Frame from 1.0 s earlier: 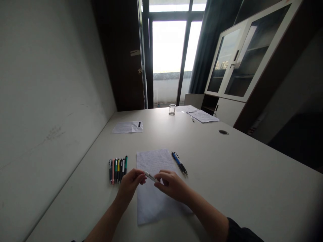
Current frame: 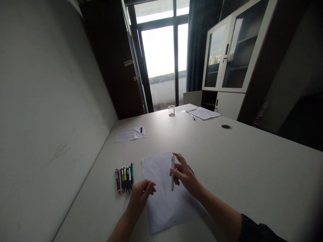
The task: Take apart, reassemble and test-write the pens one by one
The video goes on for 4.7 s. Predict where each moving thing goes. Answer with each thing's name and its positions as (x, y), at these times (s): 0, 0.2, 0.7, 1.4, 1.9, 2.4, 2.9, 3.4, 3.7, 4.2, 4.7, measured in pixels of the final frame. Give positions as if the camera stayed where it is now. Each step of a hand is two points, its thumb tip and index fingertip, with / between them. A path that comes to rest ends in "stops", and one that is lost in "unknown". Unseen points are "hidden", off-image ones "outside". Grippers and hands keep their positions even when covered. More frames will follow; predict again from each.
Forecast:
white pen: (173, 173) (173, 172) (173, 172) (174, 170) (175, 171) (175, 171) (176, 171) (176, 169) (176, 169) (180, 164) (186, 159)
left hand: (154, 184)/(156, 188) (154, 184)/(156, 189) (154, 184)/(157, 189) (157, 186)/(158, 192) (158, 188)/(159, 194) stops
right hand: (172, 168)/(173, 155) (172, 167)/(174, 154) (173, 165)/(173, 155) (175, 164)/(176, 153) (175, 163)/(175, 153) (175, 163)/(176, 153) (176, 163)/(176, 153) (177, 162)/(178, 152) (177, 162)/(178, 152) (181, 159)/(185, 149) (187, 155)/(192, 146)

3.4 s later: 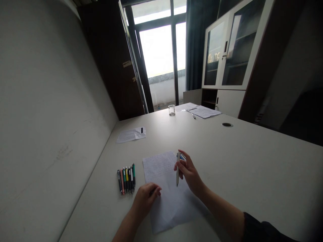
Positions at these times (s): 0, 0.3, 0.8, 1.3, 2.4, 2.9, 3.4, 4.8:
white pen: (178, 169) (177, 169) (181, 164) (187, 159) (163, 168) (157, 170) stops
left hand: (160, 188)/(162, 193) (160, 189)/(162, 193) (160, 189)/(162, 193) (159, 189)/(161, 194) (152, 205)/(159, 195) (152, 207)/(156, 190) stops
right hand: (178, 161)/(179, 152) (178, 161)/(179, 152) (182, 159)/(185, 148) (188, 154)/(193, 145) (153, 171)/(154, 171) (150, 173)/(153, 177) stops

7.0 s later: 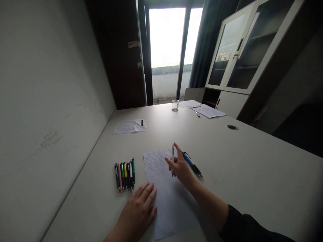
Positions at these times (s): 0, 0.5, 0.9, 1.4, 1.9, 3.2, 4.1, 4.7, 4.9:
white pen: (173, 160) (186, 158) (194, 157) (197, 158) (198, 161) stops
left hand: (153, 207)/(159, 190) (154, 207)/(159, 191) (153, 206)/(159, 191) (151, 204)/(159, 193) (151, 204)/(159, 193) (118, 180)/(117, 176) (116, 180)/(114, 175) (116, 169)/(113, 164) (115, 169)/(113, 163)
right hand: (167, 158)/(175, 145) (180, 155)/(184, 142) (188, 153)/(194, 140) (194, 157)/(192, 150) (193, 158)/(190, 153) (196, 155)/(194, 152) stops

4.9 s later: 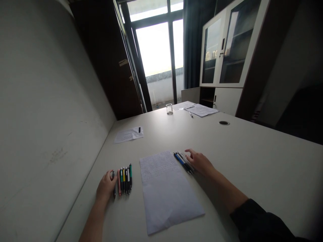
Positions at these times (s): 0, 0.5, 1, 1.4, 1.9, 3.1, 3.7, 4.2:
black pen: (114, 184) (107, 180) (106, 187) (108, 187) (136, 183) (164, 177) (165, 174) (167, 172)
left hand: (115, 176)/(113, 171) (111, 178)/(111, 171) (110, 176)/(108, 170) (108, 175)/(105, 171) (126, 173)/(123, 171) (140, 178)/(141, 175) stops
right hand: (187, 155)/(185, 152) (187, 156)/(185, 152) (187, 156)/(185, 153) (187, 156)/(185, 152) (166, 167)/(165, 170) (163, 184)/(164, 157) (163, 180)/(168, 155) (165, 177)/(170, 154)

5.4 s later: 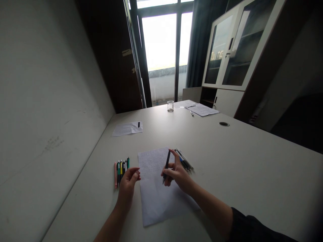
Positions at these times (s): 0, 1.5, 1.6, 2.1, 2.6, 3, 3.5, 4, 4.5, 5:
black pen: (167, 167) (169, 163) (170, 163) (171, 162) (175, 165) (177, 165) (178, 166) (177, 168) (164, 164) (154, 166)
left hand: (138, 172)/(139, 169) (142, 188)/(147, 188) (142, 189)/(147, 189) (141, 189)/(146, 190) (142, 189)/(146, 189) (142, 191)/(146, 190) (142, 191)/(148, 188) (142, 191)/(149, 187) (143, 191)/(150, 186) (141, 191)/(150, 185)
right hand: (165, 170)/(171, 150) (165, 165)/(169, 154) (165, 165)/(168, 157) (165, 165)/(168, 161) (164, 166)/(170, 167) (166, 164)/(171, 167) (166, 162)/(165, 165) (166, 163)/(162, 168) (152, 166)/(157, 169) (146, 168)/(149, 173)

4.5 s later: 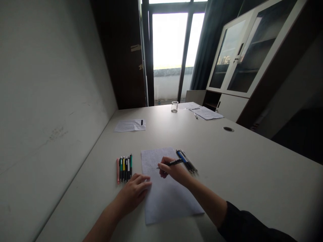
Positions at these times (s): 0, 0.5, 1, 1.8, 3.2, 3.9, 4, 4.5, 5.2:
black pen: (170, 164) (158, 165) (158, 165) (158, 165) (158, 165) (163, 159) (163, 157) (165, 158) (154, 181)
left hand: (146, 190)/(154, 185) (145, 189)/(154, 183) (145, 191)/(153, 182) (144, 190)/(153, 181) (145, 190)/(153, 181) (145, 190)/(153, 182) (145, 190)/(153, 182) (145, 190)/(154, 182) (144, 181)/(145, 169)
right hand: (158, 165)/(162, 169) (150, 167)/(153, 171) (149, 166)/(153, 171) (150, 166)/(153, 171) (150, 166)/(154, 171) (155, 158)/(157, 167) (157, 156)/(159, 165) (159, 155)/(162, 163) (149, 185)/(154, 192)

